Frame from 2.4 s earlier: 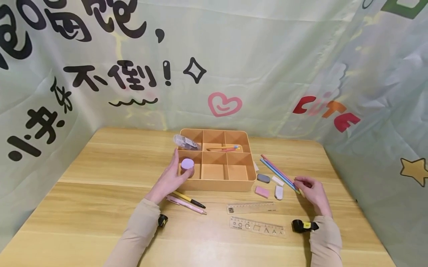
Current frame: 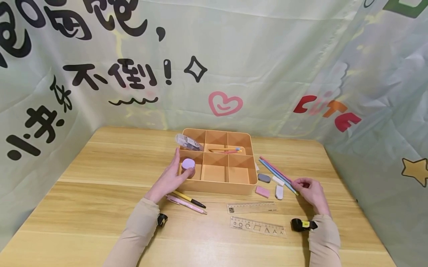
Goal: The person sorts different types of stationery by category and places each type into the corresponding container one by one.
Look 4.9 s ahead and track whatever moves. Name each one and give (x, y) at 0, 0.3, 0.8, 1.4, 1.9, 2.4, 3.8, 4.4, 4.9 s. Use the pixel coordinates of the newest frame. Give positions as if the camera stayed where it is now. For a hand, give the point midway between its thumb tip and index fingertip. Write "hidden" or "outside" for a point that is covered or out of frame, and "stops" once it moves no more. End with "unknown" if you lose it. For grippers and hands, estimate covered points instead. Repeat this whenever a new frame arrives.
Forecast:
pink pencil: (278, 171) (281, 168) (288, 162) (292, 161) (295, 160) (296, 156) (269, 143) (257, 144) (244, 144)
right hand: (298, 186) (302, 182) (309, 178) (310, 177) (313, 177) (312, 174) (292, 153) (277, 147) (263, 145)

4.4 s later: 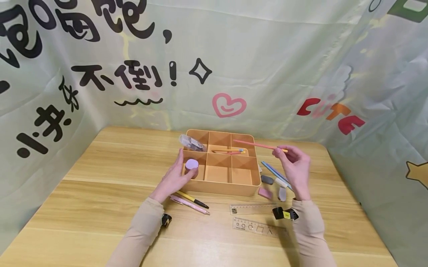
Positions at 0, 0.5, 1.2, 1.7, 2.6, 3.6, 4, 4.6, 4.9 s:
pink pencil: (260, 145) (248, 145) (238, 146) (234, 146) (230, 150) (225, 151) stops
right hand: (281, 149) (266, 146) (255, 145) (248, 145) (244, 147) (274, 164) (288, 173) (296, 183) (298, 186)

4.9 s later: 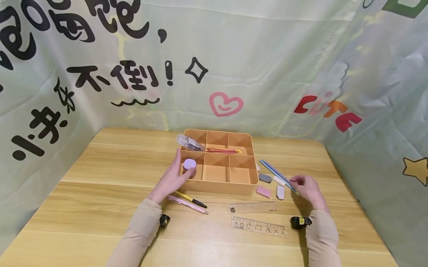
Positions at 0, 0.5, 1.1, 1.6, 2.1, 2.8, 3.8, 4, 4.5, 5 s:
purple pencil: (279, 174) (281, 173) (286, 171) (291, 167) (290, 166) (297, 148) (279, 144) (274, 144) (254, 144) (244, 142)
right hand: (296, 184) (297, 185) (300, 184) (302, 183) (303, 179) (309, 162) (296, 154) (290, 152) (269, 147) (257, 143)

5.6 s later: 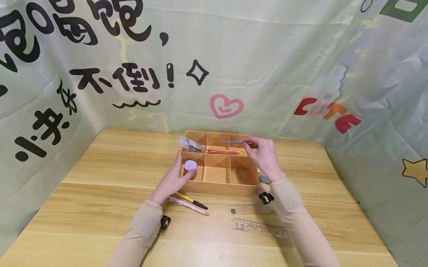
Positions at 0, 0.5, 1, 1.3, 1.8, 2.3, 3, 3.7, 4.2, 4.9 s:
purple pencil: (239, 142) (233, 144) (230, 146) (227, 148) (225, 149) stops
right hand: (248, 143) (240, 143) (237, 145) (235, 147) (234, 148) (238, 150) (284, 160) (294, 186) (296, 192) (296, 191)

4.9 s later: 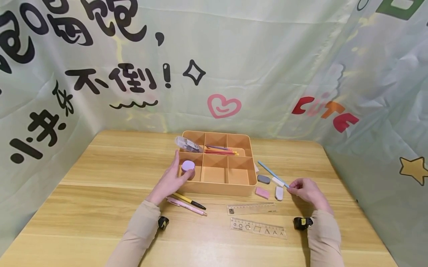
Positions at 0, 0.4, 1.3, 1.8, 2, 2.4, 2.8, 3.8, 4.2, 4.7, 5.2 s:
light blue pencil: (276, 176) (276, 175) (282, 169) (283, 166) (285, 164) (287, 156) (287, 151) (269, 149) (266, 150) (258, 152) (251, 153)
right hand: (294, 190) (296, 188) (301, 182) (302, 181) (302, 179) (305, 172) (306, 166) (289, 160) (285, 159) (278, 161) (271, 161)

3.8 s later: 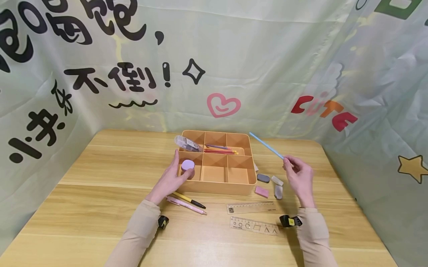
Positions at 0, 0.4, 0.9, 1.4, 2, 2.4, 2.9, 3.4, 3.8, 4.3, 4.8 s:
light blue pencil: (269, 148) (266, 149) (258, 150) (251, 151) (243, 148) (238, 146) (231, 146) (226, 147) (223, 146) stops
right hand: (288, 159) (284, 158) (277, 159) (270, 160) (260, 150) (252, 146) (246, 147) (243, 148) (251, 152) (276, 164) (274, 170)

